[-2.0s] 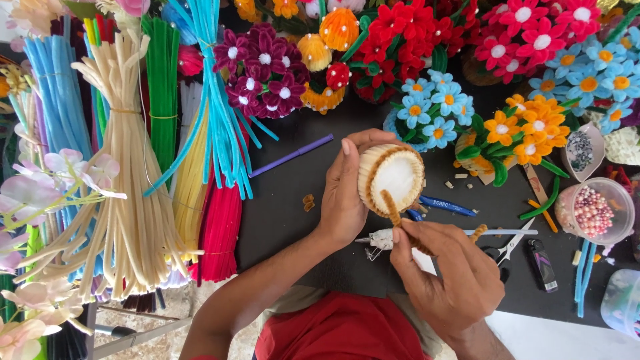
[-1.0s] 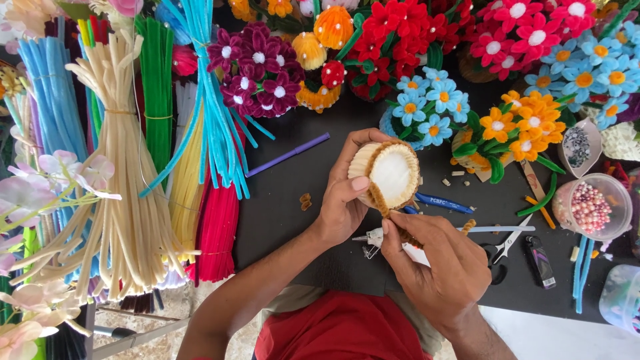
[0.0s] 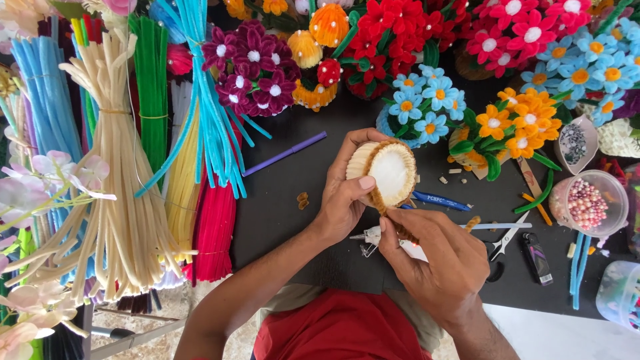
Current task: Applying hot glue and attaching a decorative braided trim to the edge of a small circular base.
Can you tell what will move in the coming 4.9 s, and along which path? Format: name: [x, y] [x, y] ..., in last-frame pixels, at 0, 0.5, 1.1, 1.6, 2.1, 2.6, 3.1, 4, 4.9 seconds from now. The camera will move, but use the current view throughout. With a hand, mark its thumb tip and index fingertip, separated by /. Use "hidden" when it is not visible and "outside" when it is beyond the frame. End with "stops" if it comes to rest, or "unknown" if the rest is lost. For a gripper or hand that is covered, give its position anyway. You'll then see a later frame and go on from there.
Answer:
brown braided pipe-cleaner trim: [402, 231] [402, 226] [403, 227] [402, 224] [404, 223] [409, 215] [408, 210] [424, 202] [441, 223]
left hand: [371, 179]/[383, 142] [376, 177]/[386, 144] [377, 174]/[388, 146] [378, 173]/[389, 147] [380, 171]/[393, 147] [373, 160]/[388, 145] [374, 160]/[388, 145] [370, 153]/[393, 149] [354, 148]/[402, 158]
right hand: [384, 219]/[392, 214] [383, 213]/[393, 199] [385, 211]/[392, 198] [384, 215]/[388, 195] [387, 212]/[388, 192] [390, 208]/[392, 187] [387, 204]/[387, 190] [407, 198]/[401, 182] [429, 214]/[443, 213]

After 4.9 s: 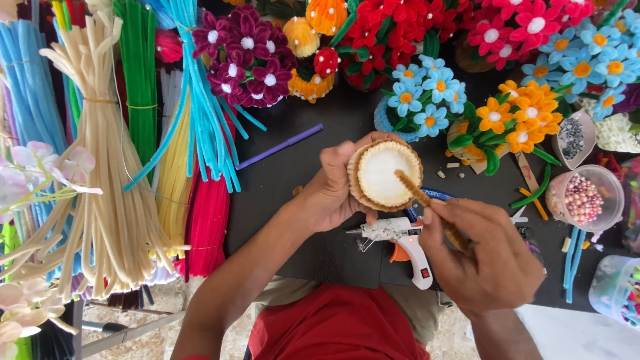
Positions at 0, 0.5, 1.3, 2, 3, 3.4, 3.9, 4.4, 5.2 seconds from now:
brown braided pipe-cleaner trim: [440, 218] [423, 214] [423, 217] [429, 212] [424, 219] [413, 223] [407, 224] [404, 222] [401, 213]
left hand: [352, 140]/[400, 150] [354, 126]/[402, 141] [358, 156]/[397, 142] [362, 165]/[394, 142] [364, 165]/[398, 146] [368, 167]/[398, 145] [373, 170]/[396, 143] [378, 169]/[397, 145] [383, 170]/[398, 145]
right hand: [428, 208]/[442, 208] [405, 210]/[420, 204] [405, 213]/[419, 207] [417, 198]/[423, 198] [411, 215]/[425, 211] [400, 211]/[411, 210] [391, 214]/[402, 211] [389, 212]/[398, 208] [382, 204]/[389, 188]

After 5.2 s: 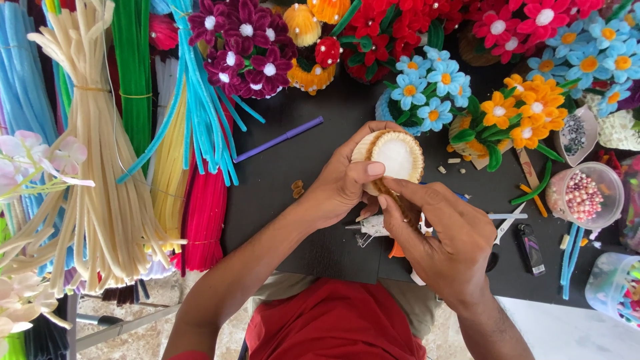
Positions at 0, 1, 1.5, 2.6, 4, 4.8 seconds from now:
left hand: [387, 164]/[402, 139] [378, 148]/[398, 146] [375, 144]/[399, 146] [372, 135]/[399, 160] [390, 138]/[395, 183] [385, 140]/[394, 170]

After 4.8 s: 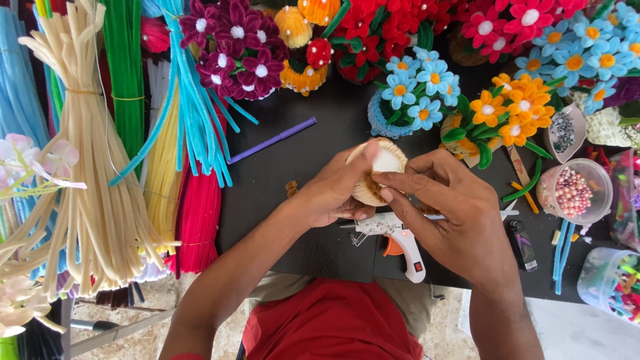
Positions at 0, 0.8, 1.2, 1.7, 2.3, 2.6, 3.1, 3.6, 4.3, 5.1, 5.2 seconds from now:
small round cream pipe-cleaner pot: [377, 173] [375, 168] [374, 170] [375, 170] [375, 172] [374, 172] [375, 173] [374, 176] [373, 183] [370, 212] [370, 212]
brown braided pipe-cleaner trim: [396, 198] [395, 196] [394, 196] [396, 197] [393, 198] [394, 200] [393, 201] [381, 206] [377, 214] [356, 247] [358, 247]
left hand: [377, 140]/[387, 169] [381, 139]/[385, 172] [377, 138]/[382, 175] [372, 133]/[382, 179] [372, 132]/[382, 183] [372, 128]/[381, 185] [369, 127]/[384, 185] [369, 126]/[387, 180] [363, 121]/[379, 200] [370, 141]/[373, 230] [371, 142]/[373, 230]
right hand: [388, 193]/[379, 172] [391, 196]/[385, 179] [388, 196]/[379, 178] [391, 197]/[380, 175] [390, 200]/[380, 181] [392, 201]/[377, 178] [390, 202]/[381, 183] [392, 207]/[377, 191] [387, 219]/[377, 198] [373, 198]/[377, 183] [374, 196]/[377, 184]

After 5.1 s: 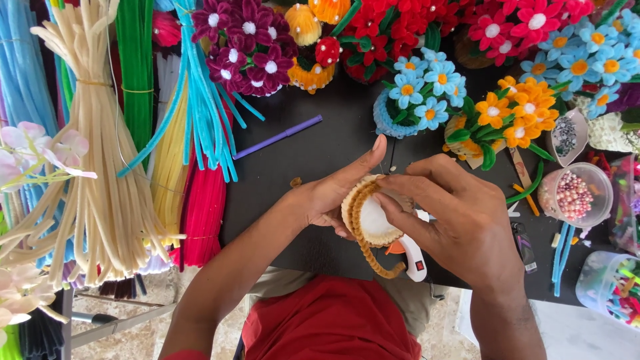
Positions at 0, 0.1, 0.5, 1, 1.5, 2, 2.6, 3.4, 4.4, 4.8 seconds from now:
small round cream pipe-cleaner pot: [376, 210] [377, 209] [377, 208] [378, 208] [378, 210] [379, 208] [380, 173] stops
brown braided pipe-cleaner trim: [363, 243] [365, 243] [366, 241] [368, 242] [366, 243] [368, 240] [391, 204] [392, 192] [392, 196] [391, 197]
left hand: [378, 139]/[379, 228] [379, 141]/[379, 228] [381, 143]/[382, 226] [384, 145]/[381, 226] [383, 145]/[381, 224] [385, 145]/[380, 227] [366, 122]/[397, 184] [367, 119]/[383, 186] [364, 114]/[392, 187] [366, 114]/[394, 188]
right hand: [381, 195]/[385, 181] [382, 194]/[385, 181] [385, 191]/[387, 183] [382, 197]/[387, 187] [382, 196]/[391, 184] [385, 192]/[394, 186] [388, 210]/[392, 192] [383, 195]/[388, 179] [392, 196]/[388, 181] [394, 196]/[387, 180]

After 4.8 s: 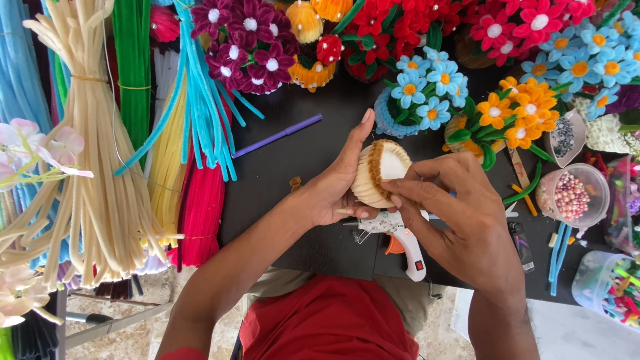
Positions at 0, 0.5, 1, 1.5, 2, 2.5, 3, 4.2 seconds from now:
small round cream pipe-cleaner pot: [381, 174] [381, 175] [382, 206] [377, 209] [380, 217] [376, 201] [382, 196] [395, 190]
brown braided pipe-cleaner trim: [393, 198] [394, 200] [379, 239] [375, 242] [370, 249] [371, 243] [389, 238] [409, 215]
left hand: [368, 113]/[396, 188] [369, 113]/[396, 195] [391, 144]/[373, 229] [392, 155]/[373, 229] [383, 154]/[369, 231] [353, 125]/[394, 223] [346, 145]/[397, 190] [396, 183]/[393, 199]
right hand: [396, 197]/[389, 180] [400, 200]/[388, 181] [403, 213]/[407, 179] [390, 216]/[391, 190] [404, 212]/[412, 162] [479, 156]/[482, 161] [384, 250]/[403, 238] [413, 226]/[415, 210]

